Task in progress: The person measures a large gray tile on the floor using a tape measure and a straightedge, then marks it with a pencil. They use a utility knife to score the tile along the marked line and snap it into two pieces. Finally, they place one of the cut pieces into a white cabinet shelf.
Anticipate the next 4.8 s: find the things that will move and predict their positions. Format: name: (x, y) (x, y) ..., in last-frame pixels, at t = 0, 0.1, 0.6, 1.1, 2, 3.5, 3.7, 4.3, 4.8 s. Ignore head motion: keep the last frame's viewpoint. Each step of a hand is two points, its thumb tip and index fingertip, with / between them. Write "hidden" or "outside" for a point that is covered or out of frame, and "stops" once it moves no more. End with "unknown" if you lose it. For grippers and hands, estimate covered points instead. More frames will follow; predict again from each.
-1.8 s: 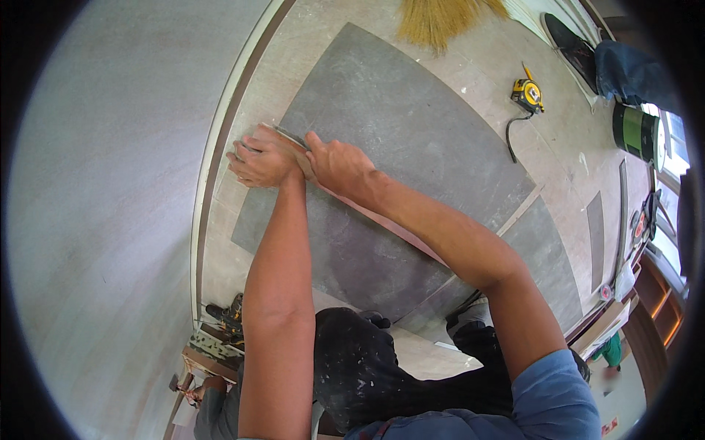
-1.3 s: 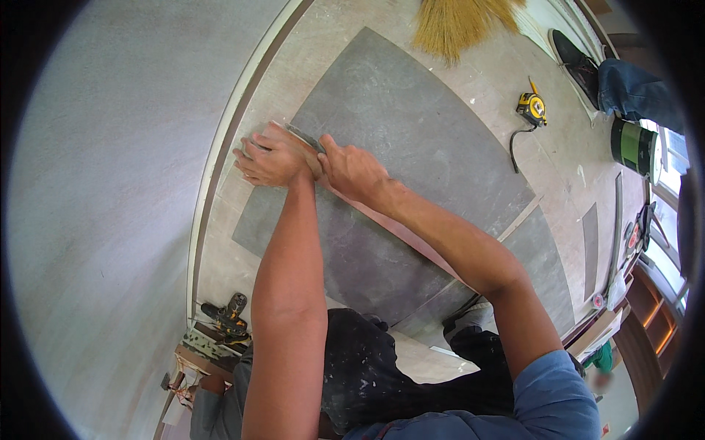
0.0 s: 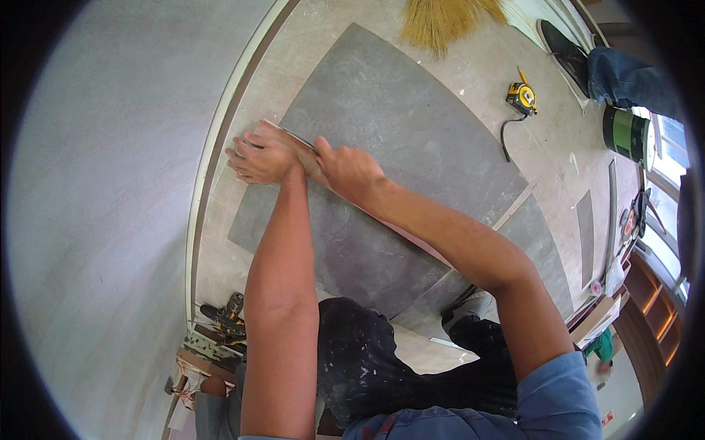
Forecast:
utility knife: (307, 144) (320, 150) (301, 136) (326, 136) (371, 187) (473, 251) (366, 174) (391, 195) (499, 259)
left hand: (249, 133)/(237, 139) (249, 133)/(237, 139) (250, 133)/(239, 138) (251, 133)/(238, 138) (245, 136)/(236, 140) (244, 133)/(236, 138) (245, 133)/(237, 137) (241, 133)/(235, 139) (235, 126)/(228, 133)
right hand: (322, 161)/(330, 152) (329, 162)/(339, 153) (310, 153)/(319, 144) (329, 152)/(338, 142) (381, 203)/(387, 190) (475, 263)/(480, 253) (383, 196)/(388, 181) (403, 214)/(407, 200) (502, 272)/(507, 264)

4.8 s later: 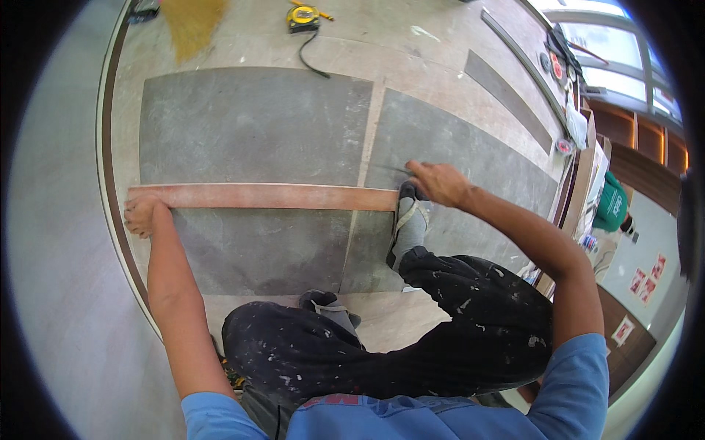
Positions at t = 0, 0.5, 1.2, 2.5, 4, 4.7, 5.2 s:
utility knife: (404, 172) (442, 154) hidden (456, 163) stops
gray tile piece with white back: (256, 126) (256, 126) (252, 128) (375, 149) hidden hidden hidden
left hand: (127, 204)/(129, 212) (153, 187)/(140, 196) (163, 191)/(148, 196) (163, 184)/(148, 190) unknown
right hand: (415, 182)/(416, 172) (443, 157)/(448, 142) (273, 92)/(286, 66) (532, 181)/(528, 147) unknown

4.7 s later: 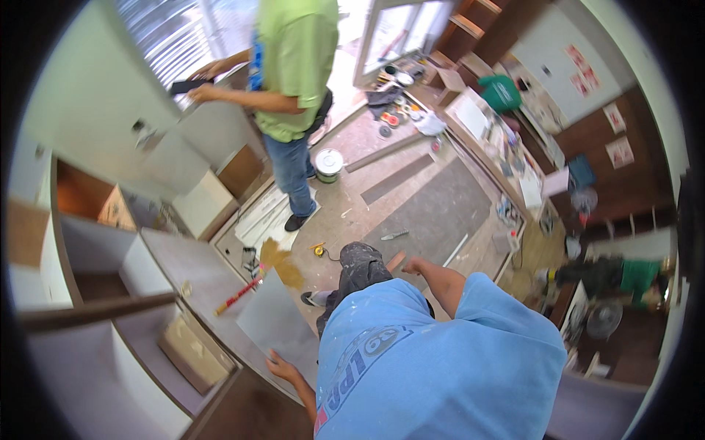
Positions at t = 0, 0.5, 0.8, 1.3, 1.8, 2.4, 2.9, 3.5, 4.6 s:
gray tile piece with white back: (275, 321) (286, 274) (308, 216) (377, 161) (408, 133) (455, 153) (492, 161) (514, 179) (520, 212)
left hand: (270, 350)/(273, 354) (268, 296)/(267, 304) (289, 226)/(283, 237) (364, 161)/(349, 172) (403, 121)/(382, 125) (453, 138)/(438, 134) (495, 149)/(481, 144) (519, 167)/(503, 162) (520, 214)/(519, 206)
right hand: (391, 266)/(400, 269) (406, 258)/(407, 259) (464, 271)/(462, 274) (410, 315)/(405, 314) (448, 264)/(442, 268) (405, 271)/(393, 270) (479, 293)/(472, 294) (455, 276)/(446, 274) (509, 328)/(503, 331)

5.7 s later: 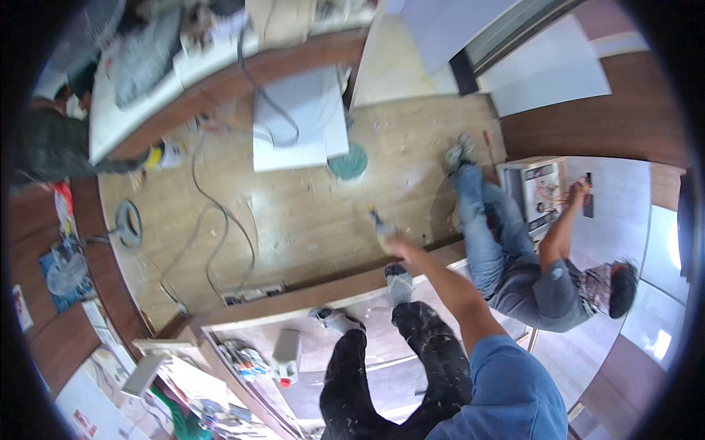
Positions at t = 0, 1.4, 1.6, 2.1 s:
gray tile piece with white back: hidden (510, 370) (540, 383) (539, 379)
paintbrush with yellow-tipped handle: (382, 228) outside outside outside
left hand: (291, 368)/(284, 372) (499, 385)/(500, 372) (531, 394)/(537, 382) (533, 385)/(537, 376)
right hand: (389, 239)/(397, 230) outside outside outside

